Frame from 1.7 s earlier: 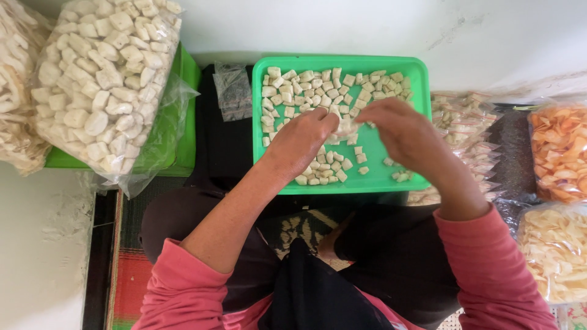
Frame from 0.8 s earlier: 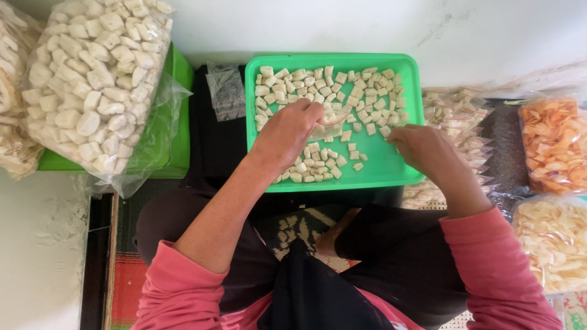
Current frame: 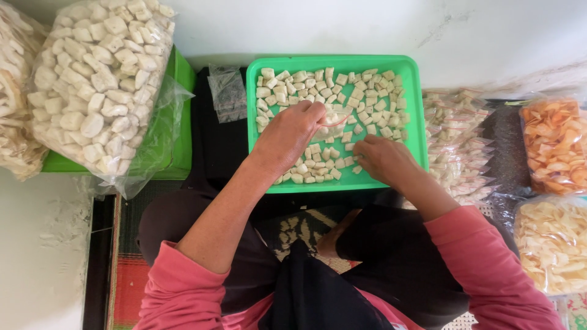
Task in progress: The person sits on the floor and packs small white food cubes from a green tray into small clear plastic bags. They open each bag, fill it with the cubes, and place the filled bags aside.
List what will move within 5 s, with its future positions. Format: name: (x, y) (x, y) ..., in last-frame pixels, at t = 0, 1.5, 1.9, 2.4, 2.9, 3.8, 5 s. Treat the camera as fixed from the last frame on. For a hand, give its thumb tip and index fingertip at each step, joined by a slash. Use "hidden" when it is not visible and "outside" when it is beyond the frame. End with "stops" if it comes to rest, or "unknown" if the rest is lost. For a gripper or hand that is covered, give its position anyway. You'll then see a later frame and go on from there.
small clear zip bag: (333, 122) (340, 139) (336, 145) (339, 153) (344, 153) (494, 134) hidden
left hand: (321, 126)/(315, 129) (328, 137)/(326, 138) (330, 139)/(326, 140) (337, 143)/(338, 138) (341, 143)/(335, 145) (323, 109)/(325, 90) (213, 160)/(221, 140)
right hand: (359, 160)/(359, 154) (362, 128)/(352, 126) (344, 144)/(339, 139) (345, 140)/(346, 138) (350, 143)/(347, 139) (515, 130)/(517, 133) (487, 133)/(490, 125)

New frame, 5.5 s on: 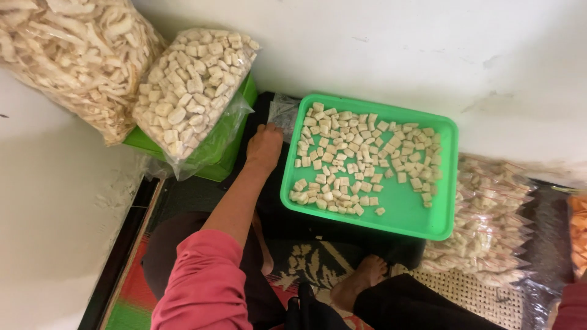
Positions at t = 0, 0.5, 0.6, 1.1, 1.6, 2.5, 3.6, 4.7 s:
small clear zip bag: hidden hidden hidden hidden hidden (363, 103) (371, 147) (374, 169)
left hand: (276, 140)/(276, 141) (275, 132)/(277, 131) (275, 132)/(277, 125) (272, 136)/(276, 136) (281, 130)/(283, 129) (280, 115)/(279, 117) (351, 136)/(354, 133) (382, 179)/(369, 172)

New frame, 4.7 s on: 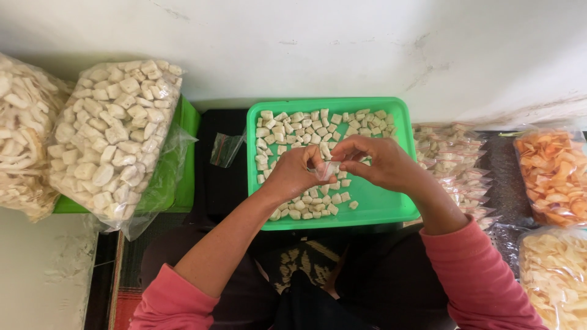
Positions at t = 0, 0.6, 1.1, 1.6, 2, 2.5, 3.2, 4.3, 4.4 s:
small clear zip bag: (327, 171) (328, 181) (329, 173) (320, 178) (330, 161) (329, 155) (326, 164) (303, 142) (296, 139)
left hand: (338, 179)/(324, 173) (329, 171)/(330, 170) (329, 179)/(315, 174) (329, 176)/(314, 170) (323, 175)/(318, 167) (312, 175)/(313, 167) (322, 165)/(327, 149) (287, 150)/(286, 151) (281, 144)/(279, 147)
right hand: (341, 166)/(336, 155) (342, 165)/(337, 155) (338, 165)/(326, 160) (335, 171)/(326, 168) (344, 162)/(344, 158) (348, 158)/(346, 152) (341, 158)/(335, 158) (333, 156)/(319, 127) (331, 163)/(314, 142)

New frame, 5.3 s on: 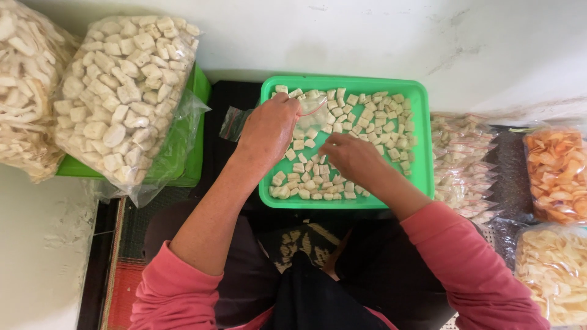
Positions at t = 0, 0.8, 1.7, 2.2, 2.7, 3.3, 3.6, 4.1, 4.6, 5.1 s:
small clear zip bag: (312, 112) (326, 126) (314, 119) (314, 116) (331, 126) (330, 128) (326, 116) (320, 112) (329, 121) (330, 132)
white food cube: hidden (330, 144) (330, 144) (332, 147) (345, 120) hidden hidden hidden hidden hidden
left hand: (296, 119)/(292, 123) (301, 134)/(307, 138) (291, 122)/(297, 127) (290, 122)/(296, 124) (305, 131)/(315, 134) (307, 131)/(316, 134) (303, 123)/(306, 125) (301, 119)/(301, 121) (303, 128)/(310, 129) (312, 132)/(318, 136)
right hand: (333, 158)/(323, 154) (351, 120)/(345, 113) (340, 142)/(333, 138) (336, 153)/(330, 144) (347, 124)/(345, 112) (345, 124)/(335, 119) (367, 127)/(357, 123) (349, 164)/(340, 157) (359, 116)/(357, 108) (342, 125)/(336, 126)

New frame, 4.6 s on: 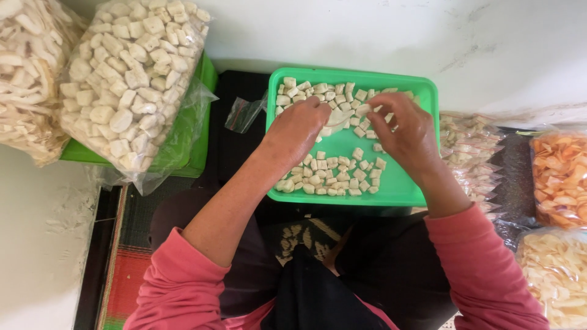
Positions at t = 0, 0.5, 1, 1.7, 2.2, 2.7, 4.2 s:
small clear zip bag: (337, 119) (337, 130) (337, 115) (337, 117) (339, 132) (345, 124) (334, 118)
white food cube: (358, 153) (358, 153) (358, 153) (374, 116) hidden hidden hidden
left hand: (310, 125)/(317, 127) (319, 130)/(325, 134) (312, 119)/(314, 122) (315, 124)/(315, 126) (324, 130)/(326, 134) (326, 131)/(326, 133) (314, 122)/(312, 126)
right hand: (369, 115)/(368, 106) (352, 124)/(345, 124) (373, 142)/(367, 139) (365, 126)/(363, 114) (351, 124)/(347, 118) (369, 115)/(363, 106) (362, 137)/(354, 127)

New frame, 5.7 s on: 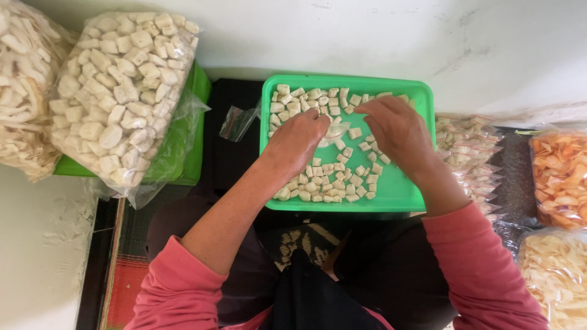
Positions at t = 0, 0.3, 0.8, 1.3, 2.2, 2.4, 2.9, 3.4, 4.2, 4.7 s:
right hand: (362, 117)/(356, 112) (357, 135)/(354, 126) (359, 120)/(355, 112) (341, 130)/(337, 129) (356, 136)/(343, 136) (359, 126)/(347, 124) (345, 160)/(338, 151) (354, 152)/(354, 148) (341, 136)/(344, 139) (370, 130)/(368, 132)

